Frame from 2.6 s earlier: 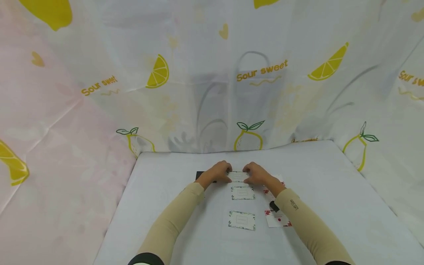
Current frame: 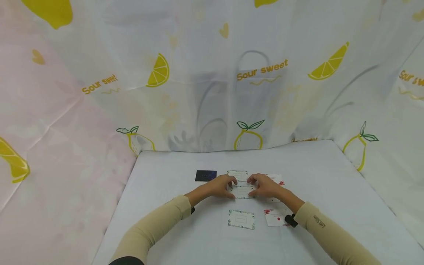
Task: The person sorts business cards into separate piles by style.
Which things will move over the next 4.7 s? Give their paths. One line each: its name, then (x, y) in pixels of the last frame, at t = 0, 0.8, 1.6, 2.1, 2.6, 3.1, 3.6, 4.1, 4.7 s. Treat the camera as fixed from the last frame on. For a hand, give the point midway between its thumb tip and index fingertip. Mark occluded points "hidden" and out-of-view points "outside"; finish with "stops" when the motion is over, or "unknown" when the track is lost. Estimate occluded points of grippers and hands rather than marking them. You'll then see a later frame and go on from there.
white card with green floral border: (242, 192) (241, 192) (242, 191) (241, 187) (240, 181) (238, 171) (237, 173) stops
left hand: (233, 193) (231, 192) (231, 190) (233, 187) (232, 182) (230, 172) (229, 174) stops
right hand: (245, 189) (244, 193) (245, 186) (245, 182) (241, 182) (239, 173) (238, 174) (238, 177) (239, 177)

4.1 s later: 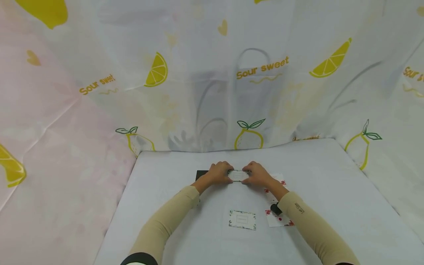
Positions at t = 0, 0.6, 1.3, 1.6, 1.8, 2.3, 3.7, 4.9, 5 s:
left hand: (230, 176) (229, 177) (229, 177) (229, 177) (230, 176) (233, 173) (234, 205) (234, 217) (234, 217)
right hand: (239, 177) (239, 177) (240, 177) (240, 177) (240, 177) (242, 175) (243, 202) (244, 218) (243, 217)

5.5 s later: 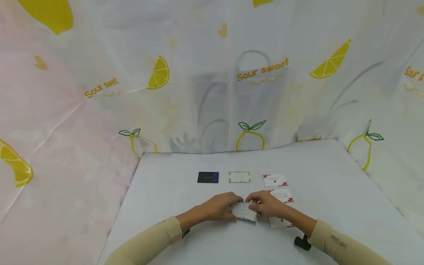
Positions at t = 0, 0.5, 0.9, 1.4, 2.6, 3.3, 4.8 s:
white card with green floral border: (244, 211) (245, 201) (241, 189) (240, 176) stops
left hand: (237, 211) (232, 200) (229, 190) (230, 178) (230, 177) (230, 178) (208, 178)
right hand: (244, 206) (245, 196) (243, 190) (242, 177) stops

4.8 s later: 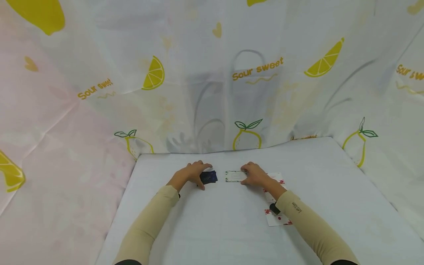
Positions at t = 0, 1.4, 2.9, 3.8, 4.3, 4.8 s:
left hand: (205, 178) (200, 179) (264, 180) (260, 177) stops
right hand: (238, 177) (244, 174) (274, 178) stops

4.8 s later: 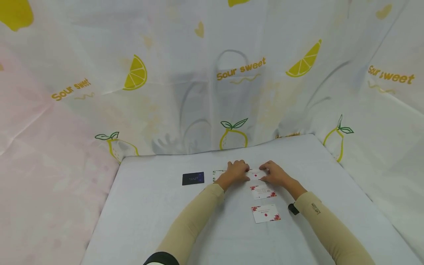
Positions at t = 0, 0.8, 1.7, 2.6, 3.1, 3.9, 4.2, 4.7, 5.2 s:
white card with red flowers: (263, 191) (263, 191) (263, 191) (262, 191) (263, 191) (261, 186) (258, 178) (258, 173) (256, 173)
left hand: (246, 176) (253, 181) (255, 190) (253, 192) (254, 190) (251, 185) (249, 179) (248, 173) (247, 174)
right hand: (257, 175) (262, 177) (262, 188) (262, 191) (264, 189) (264, 182) (261, 180) (260, 173) (258, 175)

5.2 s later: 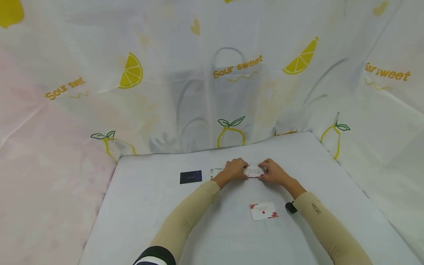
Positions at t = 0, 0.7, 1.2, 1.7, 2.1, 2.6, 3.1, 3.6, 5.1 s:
white card with red flowers and red dot: (264, 211) (264, 211) (264, 211) (264, 211) (264, 211) (264, 211) (264, 211) (263, 212) (257, 187)
left hand: (245, 172) (244, 174) (244, 174) (245, 174) (246, 171) (253, 194) (253, 209) (255, 213) (248, 188)
right hand: (255, 173) (256, 173) (256, 172) (256, 172) (259, 173) (260, 191) (262, 212) (263, 213) (258, 188)

